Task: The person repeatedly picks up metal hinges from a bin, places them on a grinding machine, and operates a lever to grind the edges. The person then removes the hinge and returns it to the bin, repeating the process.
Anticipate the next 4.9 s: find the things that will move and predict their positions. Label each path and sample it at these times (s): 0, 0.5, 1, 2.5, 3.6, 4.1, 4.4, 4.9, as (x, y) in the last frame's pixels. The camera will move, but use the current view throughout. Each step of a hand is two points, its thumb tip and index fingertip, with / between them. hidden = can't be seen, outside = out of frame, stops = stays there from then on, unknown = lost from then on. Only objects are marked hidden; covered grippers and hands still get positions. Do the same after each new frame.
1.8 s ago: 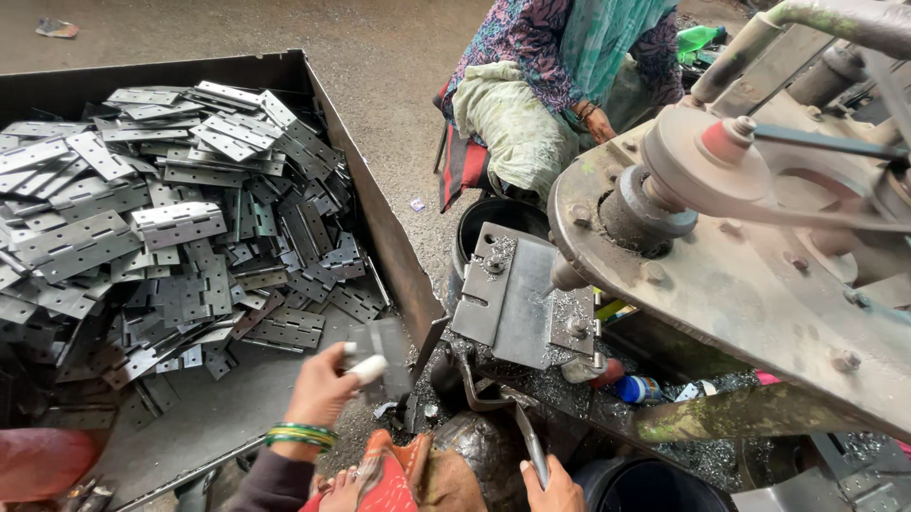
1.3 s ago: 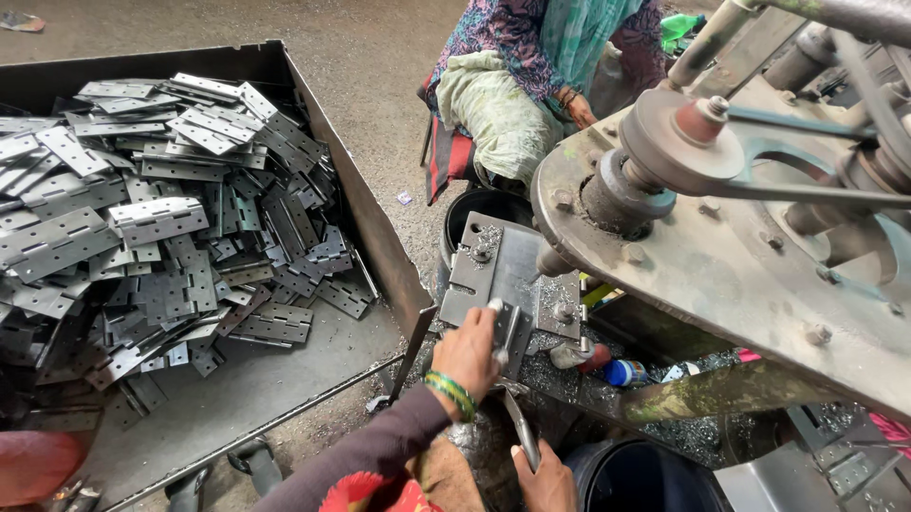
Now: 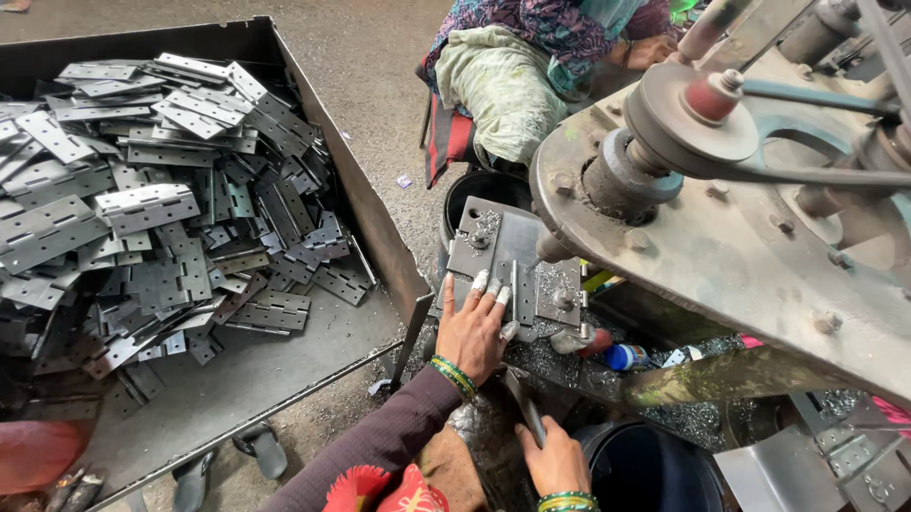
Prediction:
steel butt hinge: (515, 293) (514, 296) (514, 290) (522, 244) (522, 259) (524, 346) (533, 305) (527, 320)
left hand: (506, 334)/(502, 290) (496, 338)/(499, 294) (484, 318)/(504, 284) (506, 271)/(510, 255) (522, 300)/(513, 259) (510, 362)/(520, 352) (518, 314)/(516, 296) (533, 351)/(519, 302)
right hand: (523, 430)/(540, 437) (518, 429)/(536, 440) (509, 436)/(525, 454) (521, 429)/(535, 445) (526, 439)/(541, 453) (525, 438)/(542, 448) (527, 433)/(548, 455) (530, 431)/(544, 438)

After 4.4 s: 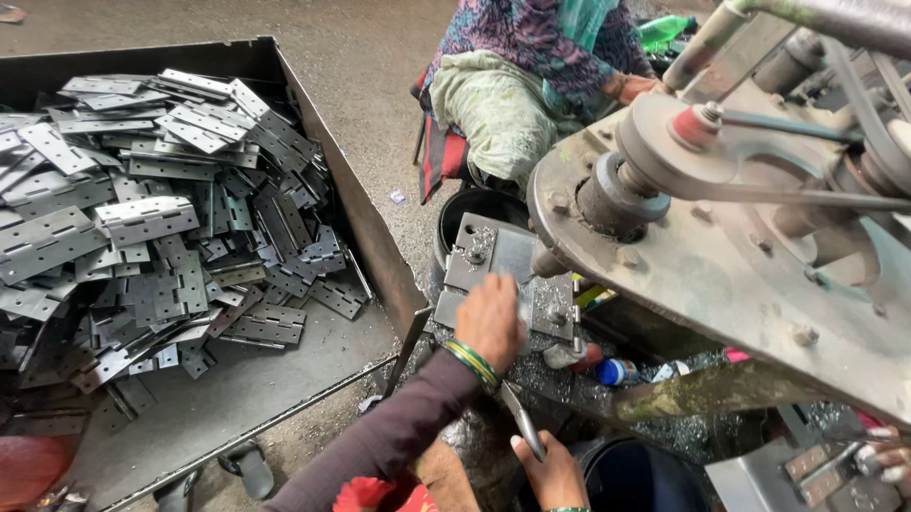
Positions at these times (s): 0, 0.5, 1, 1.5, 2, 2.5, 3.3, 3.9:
steel butt hinge: (521, 309) (515, 323) (512, 303) (514, 308) (513, 295) (513, 288) (515, 282) (516, 266)
left hand: (506, 317)/(505, 299) (521, 354)/(507, 306) (512, 339)/(502, 290) (508, 351)/(503, 298) (501, 333)/(501, 295) (492, 318)/(500, 288) (502, 307)/(505, 278) (506, 297)/(505, 274)
right hand: (515, 438)/(536, 461) (517, 436)/(532, 443) (500, 447)/(515, 457) (504, 452)/(522, 470) (516, 446)/(532, 452) stops

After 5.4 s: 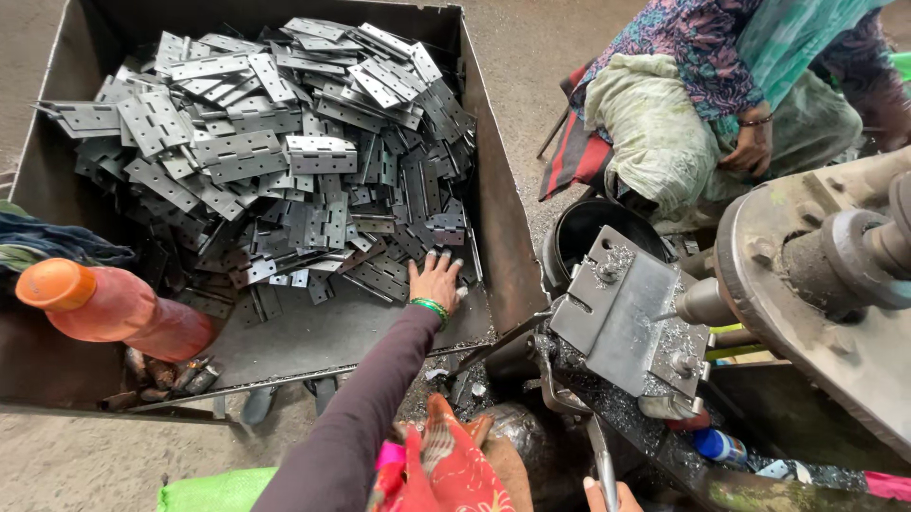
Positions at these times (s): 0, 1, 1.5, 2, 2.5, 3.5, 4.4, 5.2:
steel butt hinge: hidden (454, 276) (483, 303) (683, 332) (689, 316) (694, 312) (691, 288) (700, 270)
metal machine lever: (602, 462) (622, 456) (624, 456) (618, 457) (635, 446) (595, 447) (624, 442) (602, 444)
left hand: (468, 291)/(463, 255) (469, 302)/(458, 274) (471, 302)/(470, 279) (646, 402)/(679, 355) (656, 358)/(653, 307) (628, 341)/(654, 305) (638, 312)/(651, 287) (655, 294)/(662, 276)
right hand: (583, 465)/(595, 476) (606, 471)/(617, 476) (610, 474)/(619, 481) (606, 471)/(619, 477) (627, 460)/(638, 480) (586, 456)/(602, 461) (617, 454)/(626, 472) (596, 455)/(607, 469)

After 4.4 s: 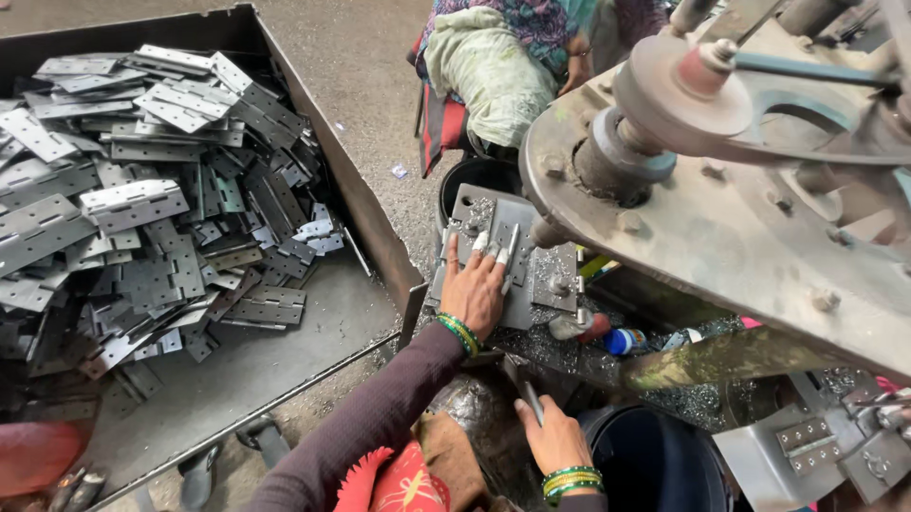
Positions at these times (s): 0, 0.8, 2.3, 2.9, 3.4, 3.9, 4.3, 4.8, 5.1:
steel butt hinge: (511, 256) (518, 236) (522, 291) (515, 279) (510, 282) (508, 274) (511, 264) (512, 251) (511, 246)
metal machine lever: (528, 395) (515, 402) (524, 395) (520, 396) (526, 395) (519, 394) (512, 398) (511, 403) (521, 398)
left hand: (493, 284)/(498, 257) (505, 262)/(508, 243) (531, 334)/(522, 305) (521, 308)/(506, 260) (506, 321)/(499, 273) (495, 309)/(496, 273) (496, 300)/(500, 269) (491, 282)/(498, 256) (496, 272)/(499, 253)
right hand: (523, 409)/(538, 419) (511, 416)/(527, 421) (521, 412)/(538, 418) (516, 412)/(531, 418) (521, 412)/(535, 420) (517, 412)/(527, 419) (507, 416)/(513, 423) (510, 417)/(521, 428) (514, 416)/(525, 412)

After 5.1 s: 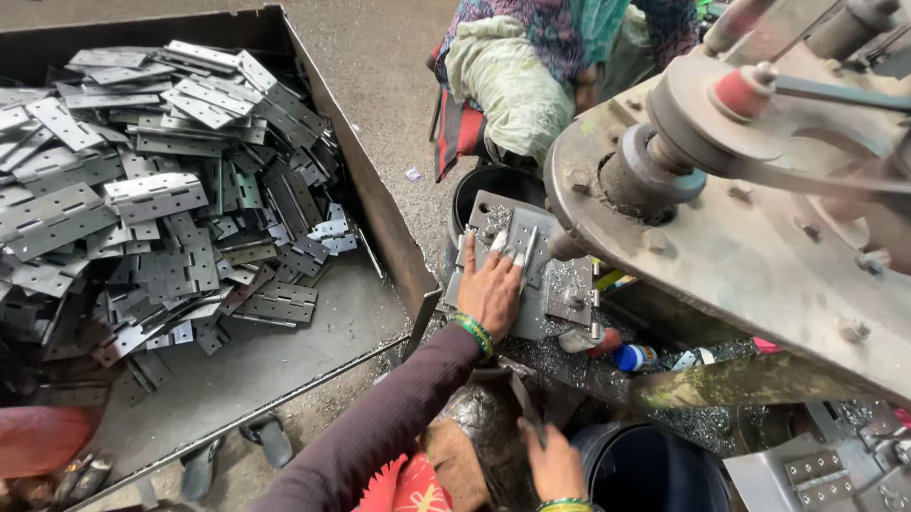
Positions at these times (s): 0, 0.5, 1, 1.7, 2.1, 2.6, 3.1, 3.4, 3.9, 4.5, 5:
steel butt hinge: (279, 303) (279, 303) (279, 303) (280, 302) (279, 292) (394, 321) (505, 293) (516, 293) (507, 336) (536, 315) (498, 309)
left hand: (511, 280)/(514, 261) (511, 290)/(516, 279) (517, 315)/(515, 283) (306, 297)/(310, 277) (307, 287)/(309, 281) (377, 328)/(390, 300) (501, 324)/(513, 318) (518, 324)/(529, 314) (492, 320)/(508, 310) (515, 316)/(519, 300) (480, 298)/(488, 294)

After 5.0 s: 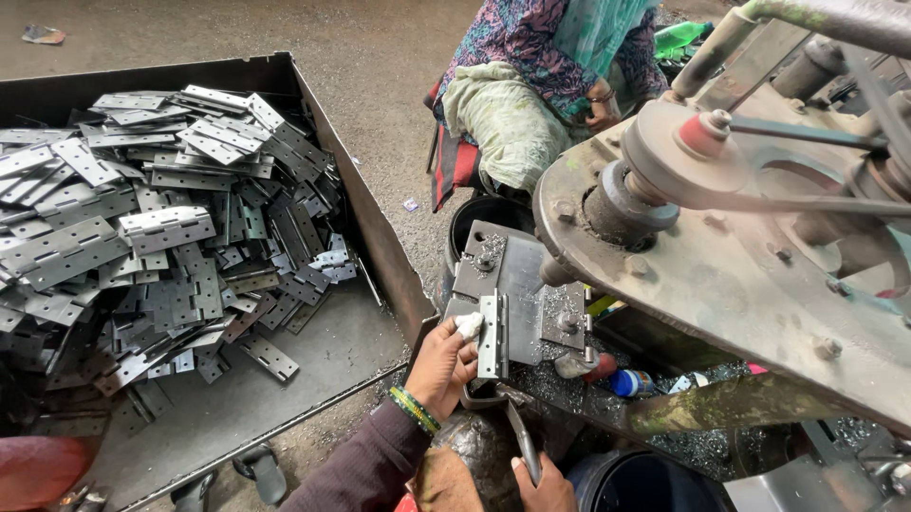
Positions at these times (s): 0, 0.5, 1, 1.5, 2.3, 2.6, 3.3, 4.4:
steel butt hinge: (490, 336) (485, 362) (483, 364) (519, 341) (523, 313) (519, 319) (520, 313) (522, 302)
left hand: (472, 325)/(480, 321) (474, 342)/(490, 335) (486, 356)/(489, 334) (539, 392)/(532, 337) (511, 352)/(511, 312) (505, 357)/(509, 313) (504, 342)/(505, 311) (506, 329)/(511, 298)

